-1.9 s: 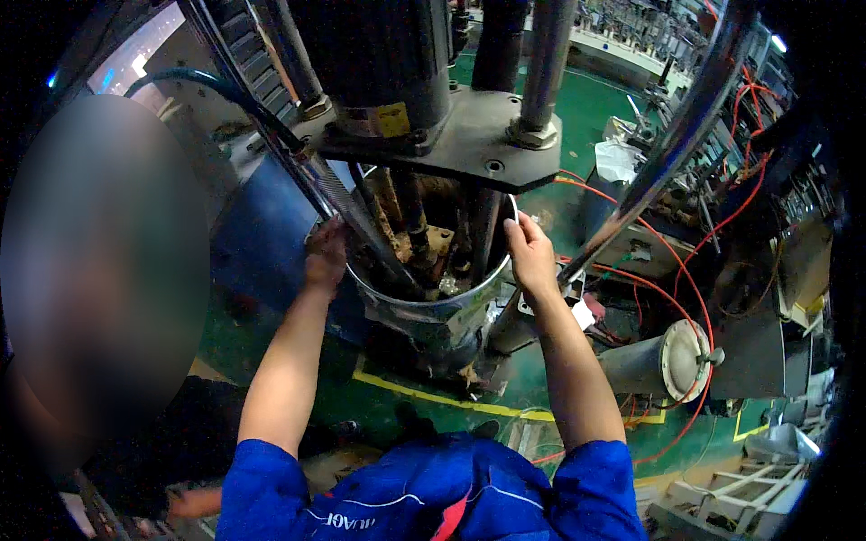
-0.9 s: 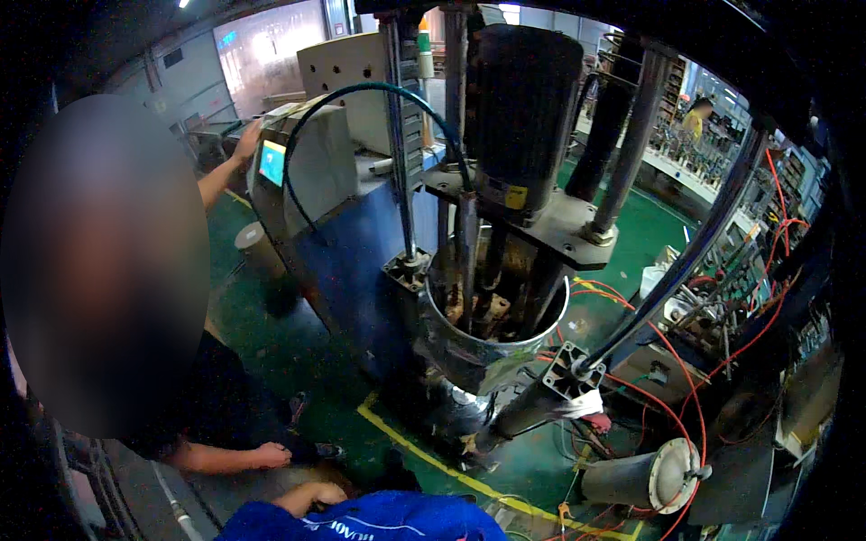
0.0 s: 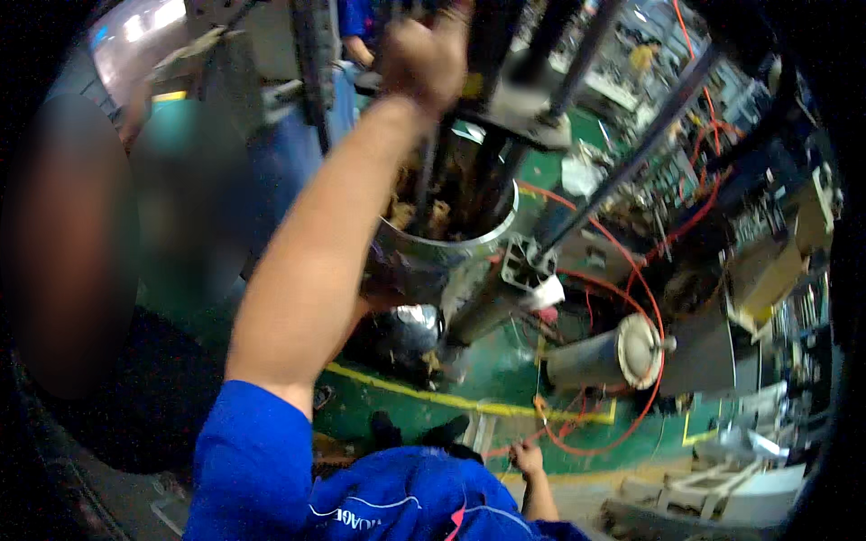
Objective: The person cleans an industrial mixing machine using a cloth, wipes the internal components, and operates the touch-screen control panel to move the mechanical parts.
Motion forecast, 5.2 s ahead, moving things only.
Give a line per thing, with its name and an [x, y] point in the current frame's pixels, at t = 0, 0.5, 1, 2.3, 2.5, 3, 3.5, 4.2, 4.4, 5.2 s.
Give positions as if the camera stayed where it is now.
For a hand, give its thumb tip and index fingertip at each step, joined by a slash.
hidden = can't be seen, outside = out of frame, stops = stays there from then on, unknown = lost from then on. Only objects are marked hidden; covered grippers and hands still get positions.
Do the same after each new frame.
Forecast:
metal nozzle tube with dark hose: [429, 156] [401, 145] [395, 155] [441, 130] [441, 126] [458, 134] [465, 143] [461, 134] stops
left hand: [478, 10]/[455, 42] [411, 26]/[422, 39] [398, 44]/[404, 51] [318, 181]/[305, 155] [205, 165]/[201, 154] [186, 127]/[170, 117] [197, 121]/[179, 110] stops
right hand: [518, 450]/[516, 455] [524, 445]/[523, 446] [531, 431]/[529, 433] [427, 16]/[429, 49] [445, 15]/[447, 53] [482, 14]/[479, 54] [498, 20]/[491, 60] [481, 23]/[478, 60] [472, 21]/[470, 59] [469, 21]/[463, 57]

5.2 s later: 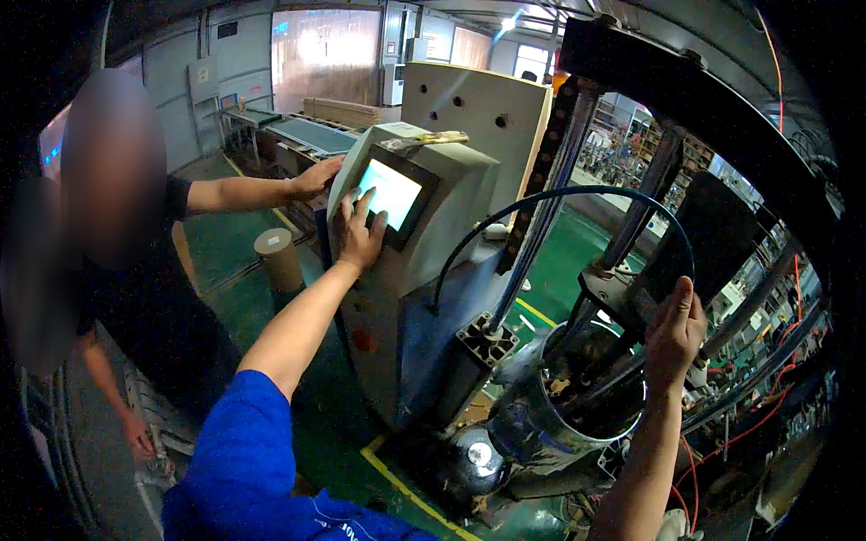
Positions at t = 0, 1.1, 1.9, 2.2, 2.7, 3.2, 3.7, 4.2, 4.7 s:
left hand: [387, 214]/[374, 189] [364, 204]/[358, 181] stops
right hand: [687, 281]/[668, 305] [682, 272]/[662, 300] [689, 265]/[660, 287] [688, 268]/[662, 295] [688, 262]/[662, 290] [690, 265]/[663, 294] [690, 269]/[663, 296] [690, 264]/[663, 286] unknown

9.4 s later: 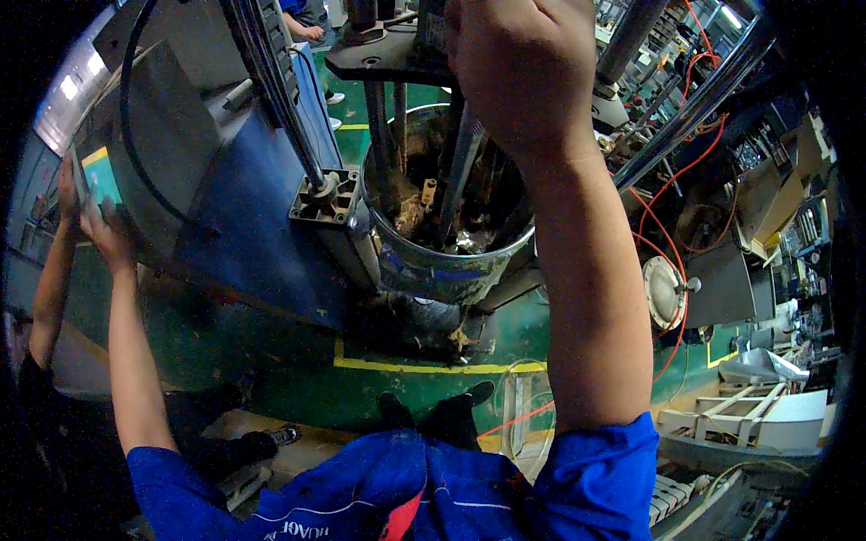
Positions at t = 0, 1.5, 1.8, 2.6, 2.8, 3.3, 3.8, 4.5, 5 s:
metal nozzle tube with dark hose: [468, 139] [469, 144] [469, 144] [469, 144] [467, 144] [481, 130] [453, 116] [460, 112] [464, 113]
left hand: [109, 200]/[96, 186] [107, 201]/[95, 184] [108, 201]/[96, 183] [107, 203]/[94, 192] [109, 196]/[97, 182] [124, 191]/[104, 178] [115, 201]/[99, 186] stops
right hand: outside outside outside outside outside outside/[517, 13] outside/[487, 9] outside/[481, 2] outside

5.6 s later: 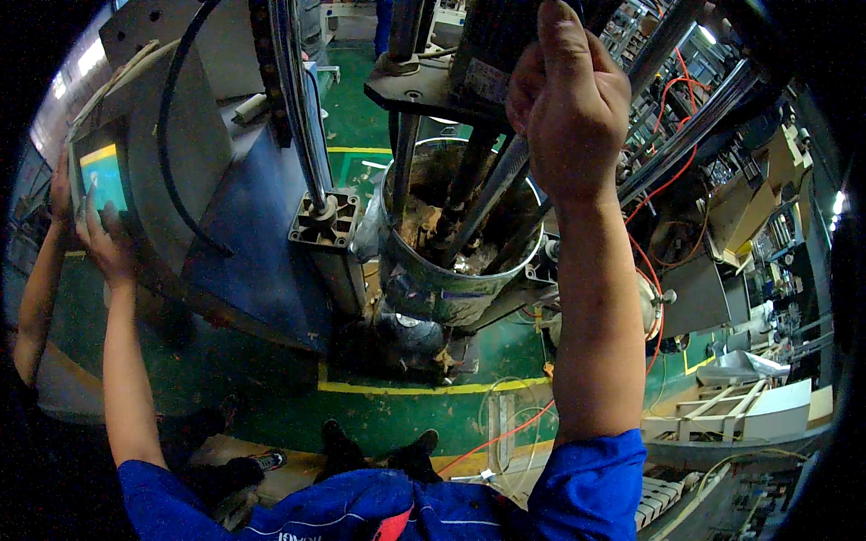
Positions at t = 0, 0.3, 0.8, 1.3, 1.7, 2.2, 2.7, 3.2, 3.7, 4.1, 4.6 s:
metal nozzle tube with dark hose: [513, 158] [514, 158] [512, 158] [510, 166] [514, 166] [519, 190] [518, 196] [514, 177] stops
right hand: [566, 7]/[531, 44] [566, 8]/[532, 46] [561, 6]/[535, 51] [567, 12]/[538, 66] [546, 13]/[523, 58] [534, 12]/[502, 59] [531, 5]/[508, 53] [548, 12]/[526, 62] [546, 9]/[520, 58] [555, 11]/[524, 51] [556, 9]/[521, 52]

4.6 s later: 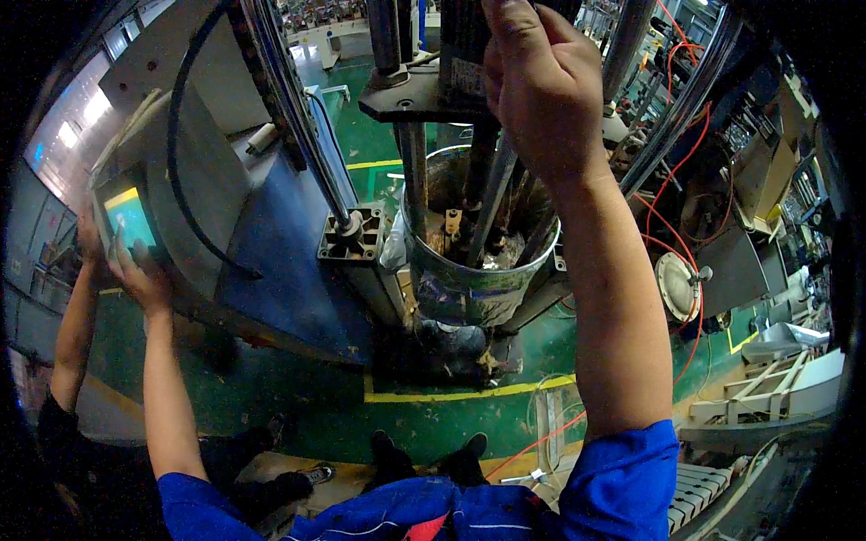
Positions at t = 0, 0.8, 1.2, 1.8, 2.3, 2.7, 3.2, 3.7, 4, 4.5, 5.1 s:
metal nozzle tube with dark hose: [503, 165] [499, 165] [521, 163] [533, 152] [522, 158] [525, 151] [531, 141] [522, 147] [516, 151] [501, 161] [501, 161]
left hand: [139, 240]/[123, 224] [139, 242]/[125, 228] [157, 238]/[134, 226] [162, 228]/[137, 219] [161, 228]/[135, 219] [158, 227]/[132, 216] [168, 222]/[141, 213] [172, 215]/[143, 208] [181, 208]/[167, 201] [143, 233]/[124, 218] [144, 233]/[128, 215]
right hand: outside/[487, 42] outside/[484, 33] [544, 34]/[531, 57] [568, 45]/[546, 46] [565, 36]/[556, 63] [567, 34]/[566, 65] [567, 39]/[565, 43] unknown

